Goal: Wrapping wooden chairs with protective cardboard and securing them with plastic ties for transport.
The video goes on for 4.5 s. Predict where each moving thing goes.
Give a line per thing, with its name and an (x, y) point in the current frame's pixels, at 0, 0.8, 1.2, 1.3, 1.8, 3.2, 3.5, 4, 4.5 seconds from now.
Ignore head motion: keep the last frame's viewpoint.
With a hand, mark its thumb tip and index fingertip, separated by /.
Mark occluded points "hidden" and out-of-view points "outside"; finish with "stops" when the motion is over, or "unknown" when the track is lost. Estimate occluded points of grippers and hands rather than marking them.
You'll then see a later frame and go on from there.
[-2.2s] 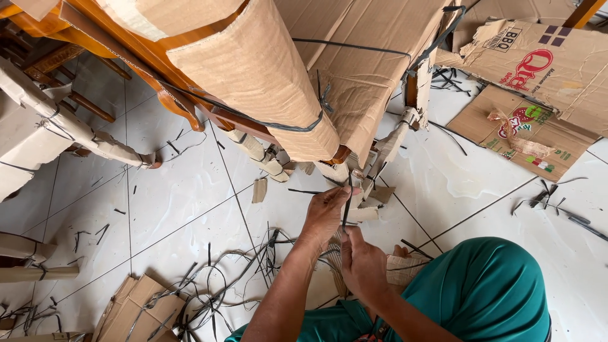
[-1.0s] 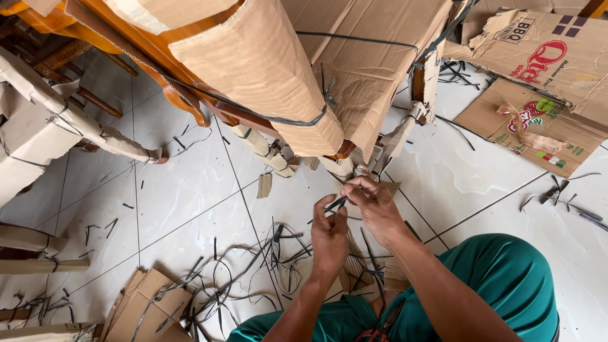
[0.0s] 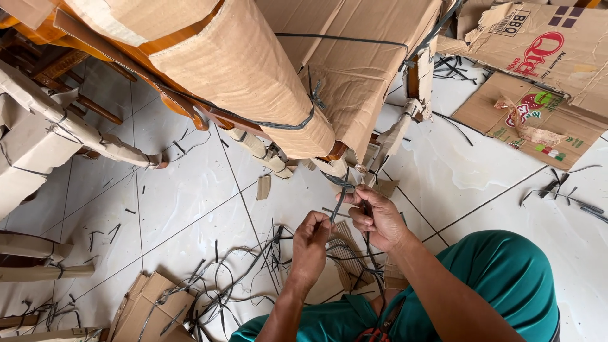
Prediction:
long black plastic tie: (338, 203) (345, 230) (348, 213) (352, 209) (349, 219) (337, 189) (331, 189) (333, 178) (346, 183)
cardboard chair leg wrap: (335, 169) (335, 169) (331, 175) (337, 173) (339, 178) (354, 185) stops
left hand: (327, 224)/(333, 227) (333, 280)/(339, 284) (330, 184)/(318, 171) (325, 178)/(318, 167) (315, 165)/(320, 166) (308, 183)/(318, 181) (319, 183)/(331, 188) (339, 179)/(350, 189) (351, 186)/(357, 196)
right hand: (360, 191)/(361, 195) (337, 186)/(340, 190) (350, 169)/(350, 170) (351, 165)/(355, 163) (349, 152)/(352, 156) (351, 188)/(352, 185) (346, 192)/(339, 191) (340, 220)/(328, 213) (334, 263)/(331, 253)

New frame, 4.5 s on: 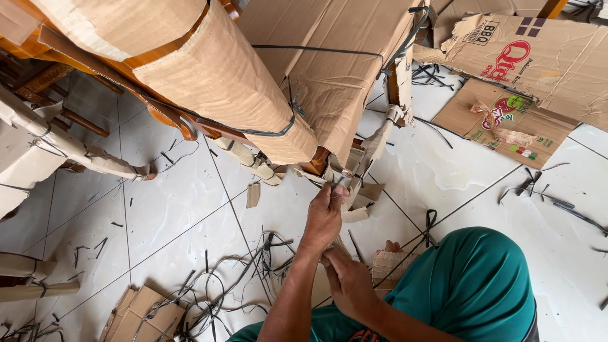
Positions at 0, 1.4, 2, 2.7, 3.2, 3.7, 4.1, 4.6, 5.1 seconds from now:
long black plastic tie: (334, 185) (330, 187) (322, 188) (332, 187) (325, 181) (319, 189) (323, 179) (335, 193) (327, 191)
left hand: (338, 188)/(345, 198) (323, 190)/(328, 194) (314, 189)/(316, 194) (323, 194)/(325, 195) (290, 166)/(293, 182) (283, 161)/(288, 158) (280, 189)/(287, 200) (336, 202)/(336, 190) (328, 197)/(342, 197)
right hand: (325, 264)/(321, 255) (343, 195)/(335, 188) (335, 192)/(326, 187) (345, 172)/(342, 184) (361, 167)/(355, 179) (348, 172)/(345, 189) (360, 176)/(358, 189) (337, 200)/(341, 208) (334, 191)/(333, 189)

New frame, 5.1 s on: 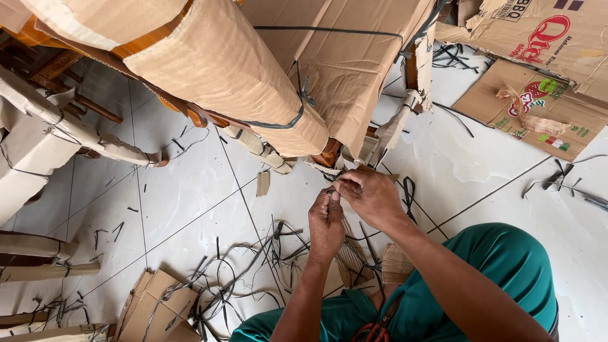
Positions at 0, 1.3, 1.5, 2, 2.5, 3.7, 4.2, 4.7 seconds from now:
long black plastic tie: (333, 182) (337, 182) (340, 182) (337, 182) (326, 178) (336, 189) (351, 214) (357, 219)
left hand: (334, 189)/(348, 189) (330, 185)/(326, 181) (335, 192)/(335, 191) (320, 193)/(324, 195) (332, 194)/(320, 179) (300, 158)/(308, 152) (300, 200)/(310, 196) (332, 270)/(337, 272)
right hand: (340, 182)/(340, 180) (352, 177)/(356, 176) (355, 175)/(358, 176) (357, 173)/(358, 179) (321, 188)/(328, 191) (365, 192)/(361, 217) (365, 283)/(367, 264) (380, 320)/(379, 314)

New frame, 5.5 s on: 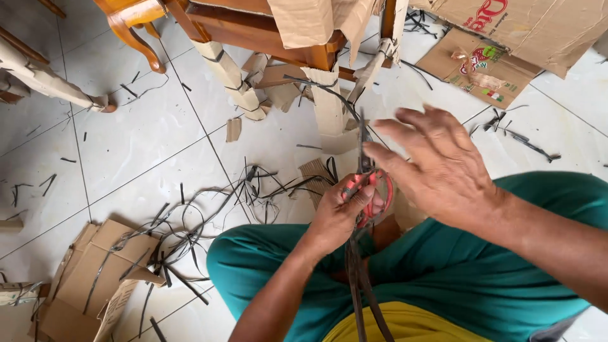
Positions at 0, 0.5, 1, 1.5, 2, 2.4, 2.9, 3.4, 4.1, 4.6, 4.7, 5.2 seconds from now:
long black plastic tie: (348, 106) (348, 106) (348, 106) (329, 96) (321, 81) stops
red-handled scissors: (365, 181) (434, 162) (449, 140) (357, 127) (370, 204) (363, 220) stops
cardboard chair leg wrap: (328, 106) (328, 106) (328, 106) (328, 106) (328, 106) (321, 117) (320, 115) (321, 119) (326, 120) stops
bunch of black tie offcuts: (280, 188) (280, 188) (280, 188) (280, 188) (280, 188) (280, 188) (280, 188) (280, 188) (282, 190) (267, 154) (255, 145) (242, 153)
short black strap piece: (530, 145) (530, 145) (530, 145) (530, 145) (530, 145) (530, 145) (530, 145) (530, 145) (508, 157) (492, 164) (485, 161) hidden
left hand: (372, 191)/(376, 188) (440, 207)/(431, 153) (321, 119)/(327, 129) (317, 126)/(322, 129) (313, 172)/(304, 172) (330, 133)/(311, 131) (338, 134)/(327, 122) (338, 141)/(324, 130) (310, 205)/(293, 189) (253, 162)/(252, 163) (236, 159)/(234, 160) (225, 166)/(226, 163)
right hand: (393, 165)/(380, 148) (422, 199)/(416, 153) (446, 142)/(416, 144) (350, 132)/(338, 135) (362, 200)/(356, 190) (347, 174)/(347, 165) (327, 148)/(325, 131) (357, 176)/(346, 167) (494, 163)/(518, 146) (502, 176)/(499, 176) (495, 172)/(493, 172) (457, 151)/(460, 152)

